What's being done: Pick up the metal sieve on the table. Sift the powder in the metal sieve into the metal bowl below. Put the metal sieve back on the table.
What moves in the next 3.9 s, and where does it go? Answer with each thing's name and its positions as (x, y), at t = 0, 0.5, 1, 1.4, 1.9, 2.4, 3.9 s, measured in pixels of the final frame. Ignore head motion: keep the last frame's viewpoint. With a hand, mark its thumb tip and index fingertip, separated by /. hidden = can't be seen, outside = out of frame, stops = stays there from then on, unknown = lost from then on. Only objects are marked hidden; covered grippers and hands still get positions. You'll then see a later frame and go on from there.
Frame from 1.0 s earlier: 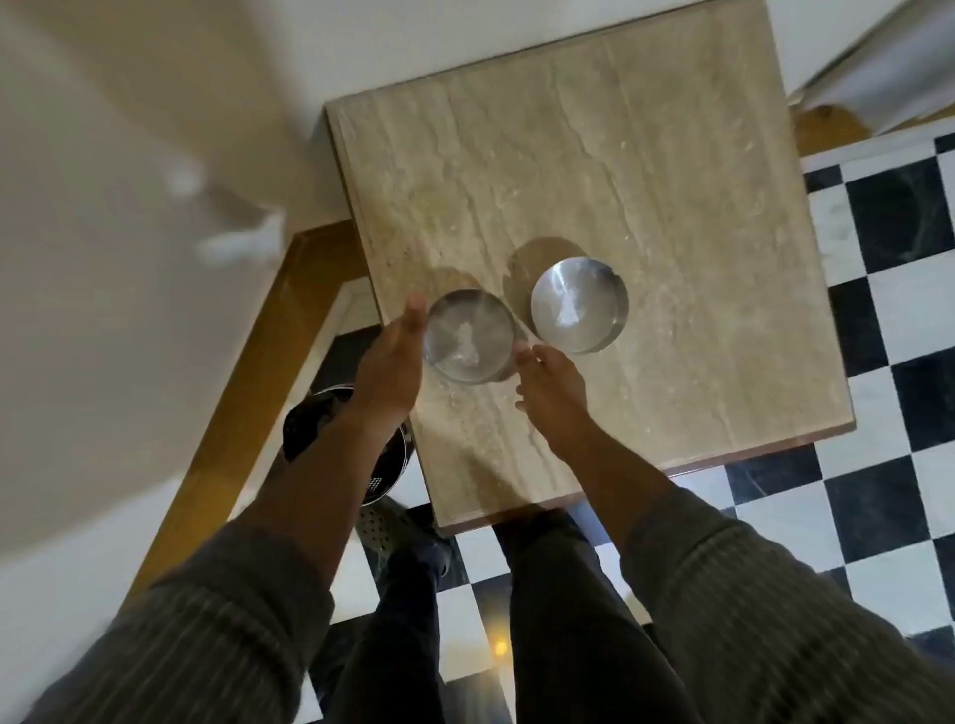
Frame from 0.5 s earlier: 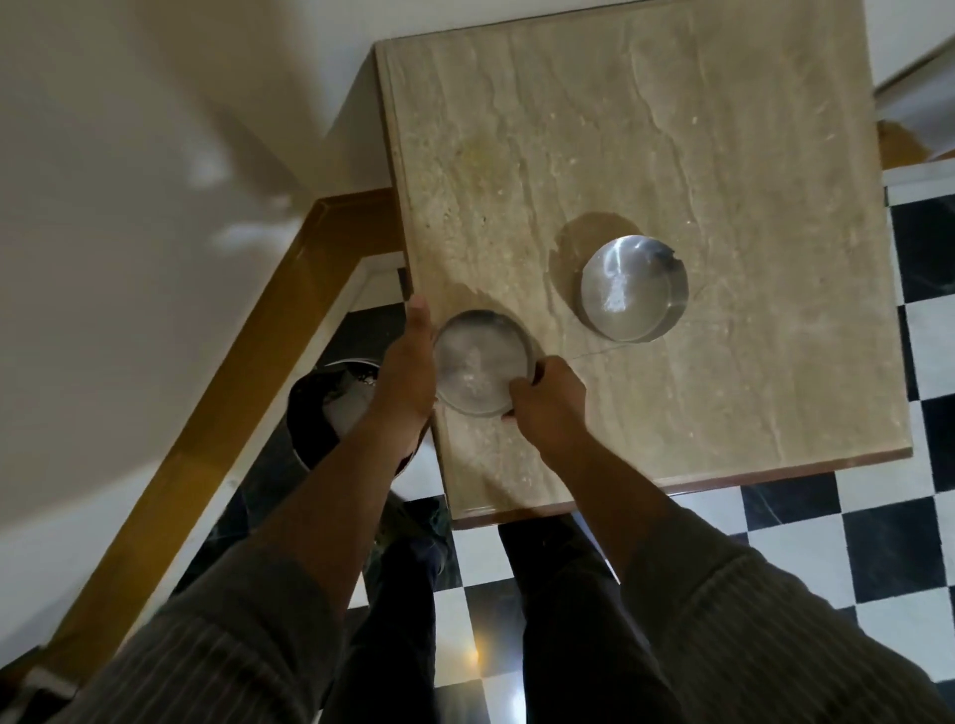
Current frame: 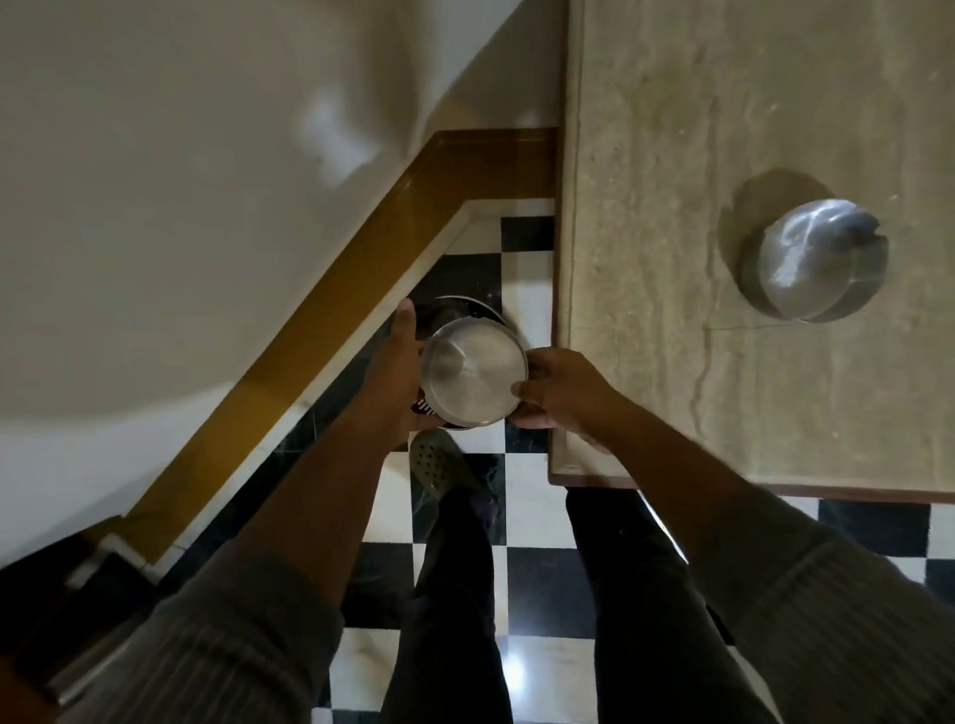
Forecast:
round shallow metal sieve: (473, 372) (437, 355) (445, 356) (455, 342) (456, 344) (437, 358) (665, 269)
left hand: (409, 305)/(434, 340) (436, 371)/(444, 354) (461, 401)/(442, 317) (462, 397)/(431, 298) (464, 398)/(435, 306) (449, 367)/(423, 314) (631, 239)/(651, 229)
right hand: (517, 394)/(514, 367) (478, 384)/(467, 340) (473, 388)/(462, 345) (439, 461)/(426, 351) (458, 455)/(439, 349) (474, 381)/(454, 347) (716, 293)/(694, 310)

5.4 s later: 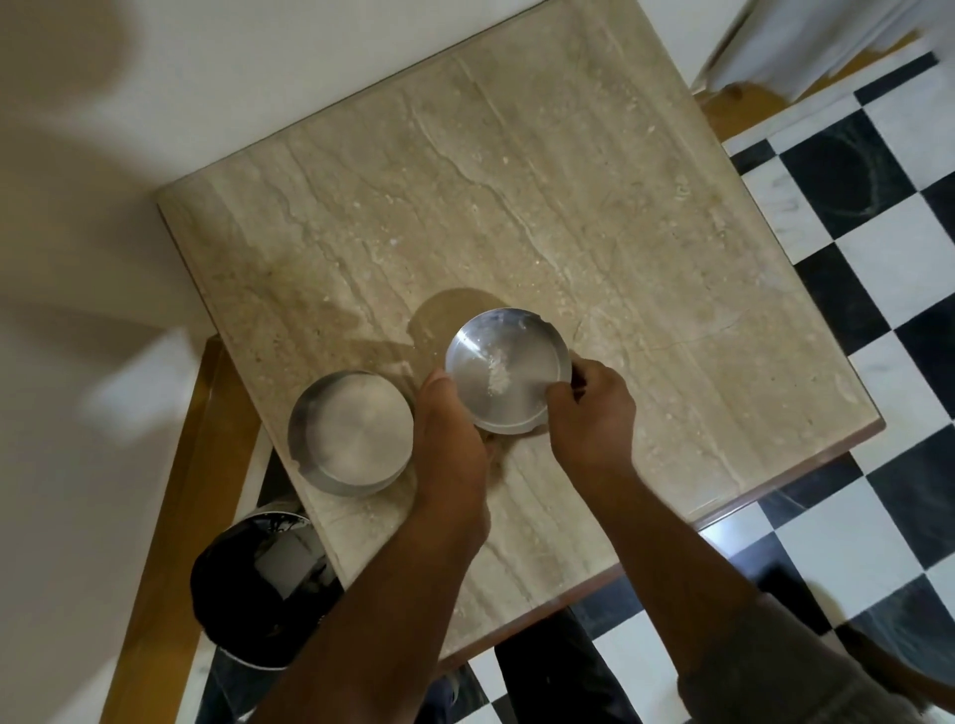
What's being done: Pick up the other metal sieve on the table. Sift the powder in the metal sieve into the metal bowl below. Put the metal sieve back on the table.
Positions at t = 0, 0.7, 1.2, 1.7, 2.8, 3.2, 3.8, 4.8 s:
round shallow metal sieve: (507, 370) (297, 484) (239, 575) (238, 584) (284, 559) (280, 560) (271, 601) (485, 373)
left hand: (447, 376)/(474, 365) (103, 547)/(164, 514) (73, 653)/(130, 621) (132, 669)/(205, 579) (271, 641)/(191, 562) (264, 656)/(185, 572) (130, 673)/(171, 642) (399, 434)/(410, 416)
right hand: (563, 389)/(546, 382) (311, 519)/(314, 480) (211, 626)/(227, 580) (214, 636)/(184, 592) outside/(131, 599) (280, 649)/(218, 615) (271, 626)/(273, 612) (540, 379)/(526, 393)

